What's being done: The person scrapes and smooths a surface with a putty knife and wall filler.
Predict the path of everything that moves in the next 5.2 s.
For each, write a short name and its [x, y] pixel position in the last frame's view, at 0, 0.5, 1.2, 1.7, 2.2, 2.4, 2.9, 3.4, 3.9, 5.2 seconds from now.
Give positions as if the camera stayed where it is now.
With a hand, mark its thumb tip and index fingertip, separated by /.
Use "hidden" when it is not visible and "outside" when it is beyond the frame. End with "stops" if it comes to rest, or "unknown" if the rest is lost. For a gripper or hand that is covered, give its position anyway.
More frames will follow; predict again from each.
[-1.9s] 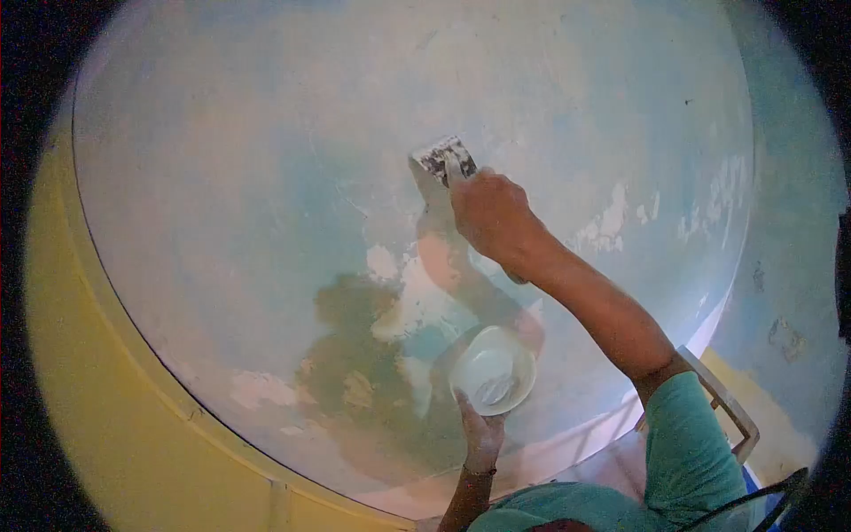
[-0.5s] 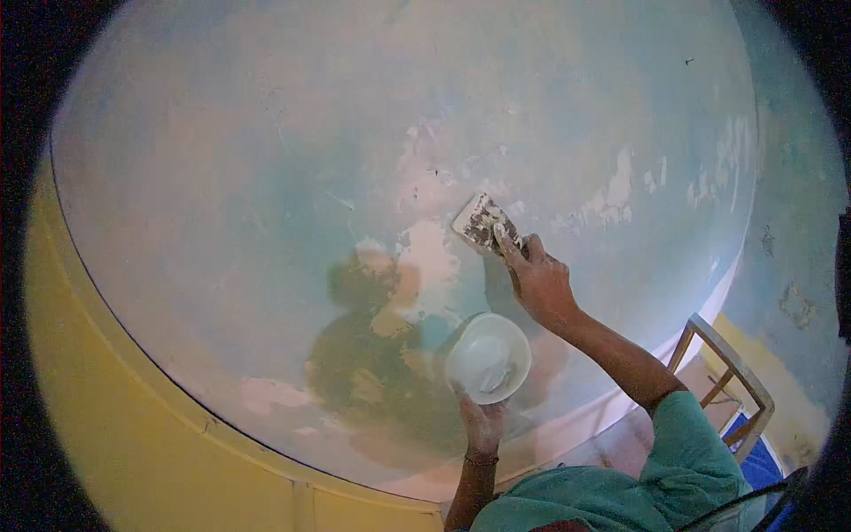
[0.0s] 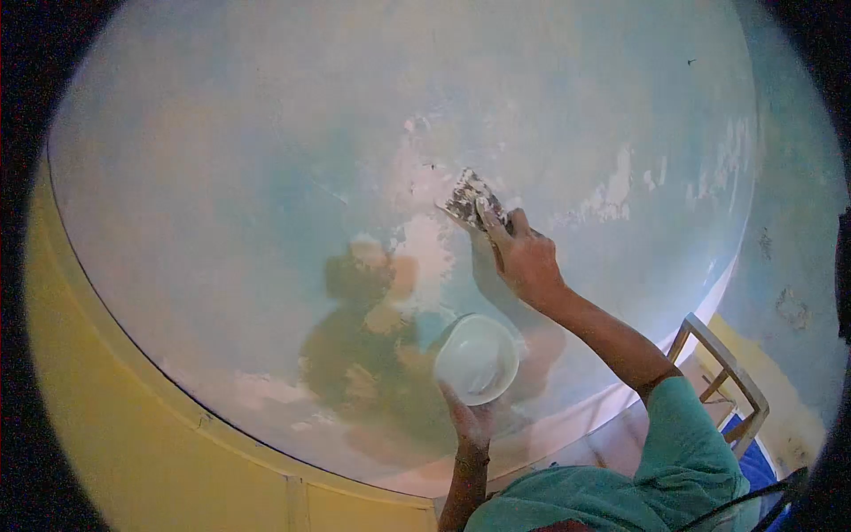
metal putty knife: [481, 210] [481, 219] [493, 222] [485, 198] [488, 193] [484, 194] [472, 184] [456, 210] [459, 204] [458, 193]
white bowl of filler: [477, 359] [478, 352] [472, 363] [479, 375] [475, 369] [475, 366] [477, 362] [471, 367] [483, 379] [481, 371]
left hand: [441, 383]/[456, 362] [444, 374]/[459, 354] [434, 385]/[452, 364] [442, 398]/[459, 374] [437, 391]/[454, 369] [437, 385]/[456, 365] [438, 385]/[460, 365] [434, 388]/[452, 368] [445, 402]/[463, 382] [443, 391]/[465, 373]
right hand: [498, 245]/[487, 209] [502, 259]/[491, 221] [509, 260]/[499, 226] [507, 240]/[492, 204] [509, 235]/[496, 201] [506, 238]/[492, 203] [495, 230]/[481, 190] [482, 223]/[481, 219] [468, 223]/[487, 207] [474, 222]/[487, 201]

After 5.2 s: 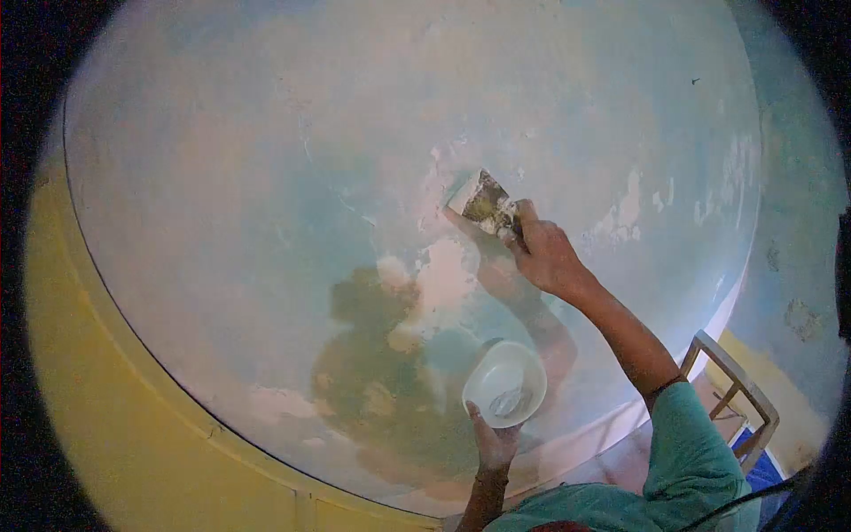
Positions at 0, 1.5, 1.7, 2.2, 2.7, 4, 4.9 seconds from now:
metal putty knife: [492, 210] [491, 217] [491, 236] [477, 225] [470, 215] [473, 207] [439, 176]
white bowl of filler: [505, 384] [509, 383] [510, 383] [508, 384] [509, 384] [506, 384] [472, 376]
left hand: [468, 404]/[488, 386] [472, 403]/[494, 384] [474, 402]/[491, 381] [469, 405]/[491, 386] [471, 403]/[492, 386] [471, 406]/[489, 388] [425, 403]/[455, 377]
right hand: [508, 239]/[520, 219] [516, 231]/[491, 211] [513, 251]/[491, 231] [500, 255]/[480, 217] [494, 242]/[478, 209] [498, 235]/[479, 204] [466, 205]/[441, 170]

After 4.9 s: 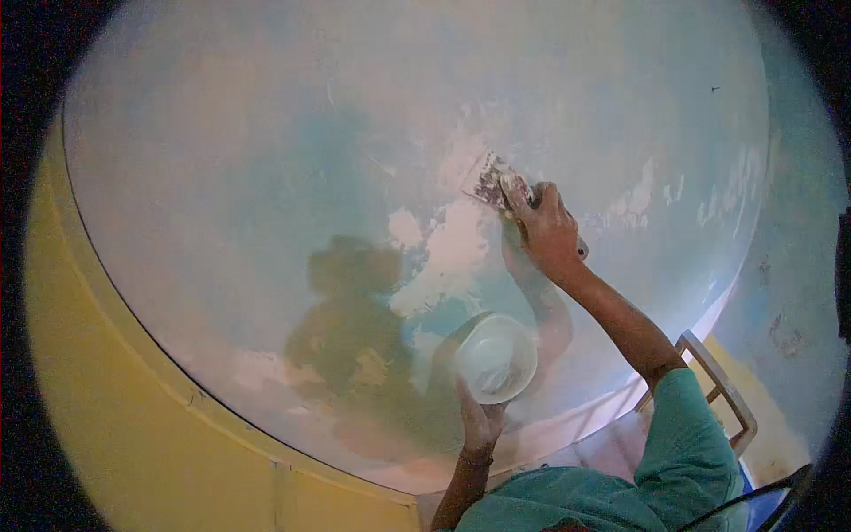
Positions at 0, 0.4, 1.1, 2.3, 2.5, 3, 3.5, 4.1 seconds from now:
metal putty knife: [504, 190] [486, 173] [477, 168] [466, 101] [461, 84] [473, 106] [497, 99] [473, 101]
white bowl of filler: [496, 359] [484, 352] [480, 330] [486, 317] [481, 319] [469, 321] [465, 322] [472, 321]
left hand: [456, 379]/[478, 358] [442, 366]/[462, 350] [438, 345]/[460, 328] [434, 332]/[471, 315] [430, 335]/[460, 319] [422, 341]/[448, 323] [415, 338]/[446, 320] [425, 338]/[452, 324]
right hand: [521, 219]/[509, 187] [497, 204]/[486, 172] [493, 201]/[480, 167] [492, 139]/[474, 96] [490, 130]/[465, 87] [489, 149]/[475, 105] [503, 130]/[510, 107] [487, 136]/[489, 107]

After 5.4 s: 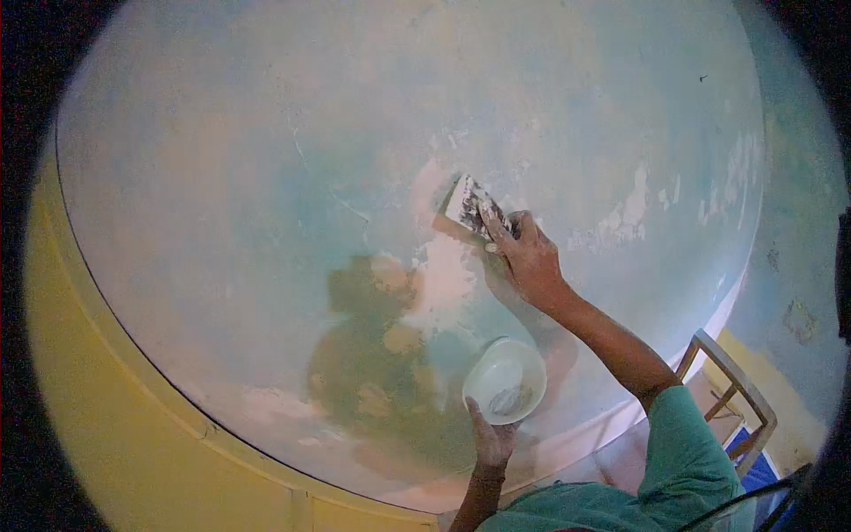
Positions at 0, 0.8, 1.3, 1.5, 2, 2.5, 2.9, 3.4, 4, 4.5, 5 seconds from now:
metal putty knife: [483, 215] [473, 220] [459, 237] [461, 208] [471, 234] [483, 231] [468, 215] [462, 204] [487, 205] [485, 225] [485, 210]
right hand: [499, 248]/[488, 211] [492, 255]/[479, 218] [473, 270]/[463, 239] [477, 244]/[468, 211] [496, 268]/[478, 235] [499, 263]/[481, 230] [484, 250]/[468, 218] [482, 239]/[470, 207] [502, 243]/[495, 199] [501, 264]/[503, 237] [492, 243]/[499, 224]

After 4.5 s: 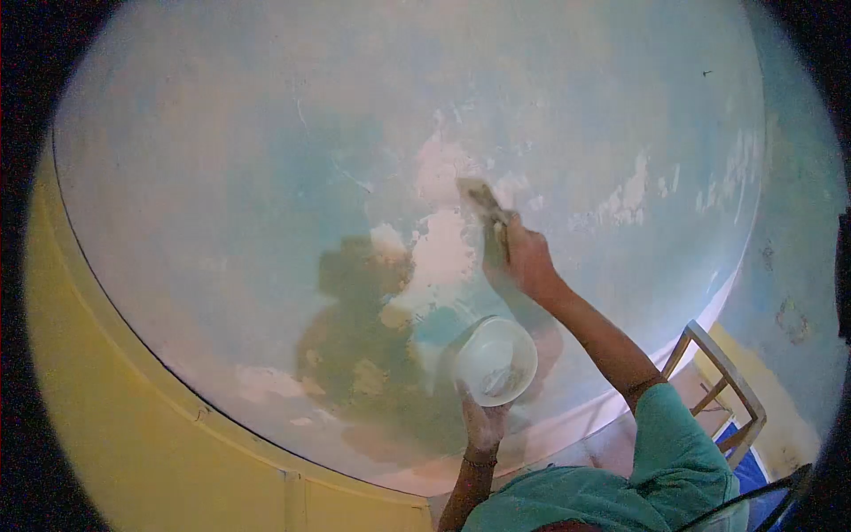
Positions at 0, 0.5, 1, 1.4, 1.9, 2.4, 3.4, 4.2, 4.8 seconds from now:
metal putty knife: [487, 205] [487, 190] [495, 179] [487, 189] [493, 184] [497, 180] [472, 161] [479, 172] [469, 175]
right hand: [501, 244]/[504, 217] [493, 223]/[501, 204] [504, 216]/[510, 190] [494, 219]/[502, 201] [503, 222]/[510, 198] [499, 217]/[511, 195] [492, 191]/[494, 178] [499, 205]/[502, 191] [492, 207]/[490, 187]

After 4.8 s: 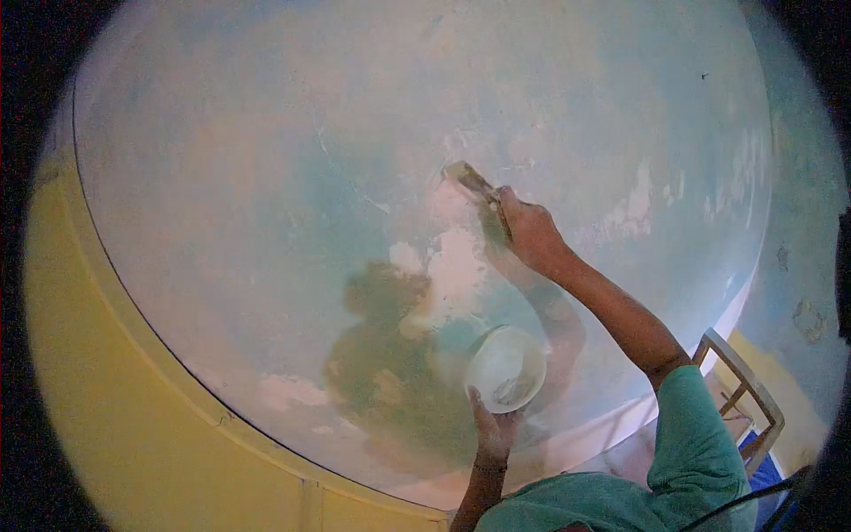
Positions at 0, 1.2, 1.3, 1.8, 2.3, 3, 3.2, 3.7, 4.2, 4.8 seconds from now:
metal putty knife: [477, 185] [486, 226] [492, 231] [476, 229] [471, 210] [484, 217] [487, 254] [469, 199] [463, 197] [462, 207]
right hand: [502, 216]/[499, 196] [499, 253]/[486, 226] [504, 258]/[491, 231] [490, 249]/[476, 226] [489, 232]/[470, 210] [503, 248]/[489, 218] [503, 283]/[494, 248] [481, 236]/[477, 206] [468, 233]/[473, 216] [466, 245]/[472, 230]

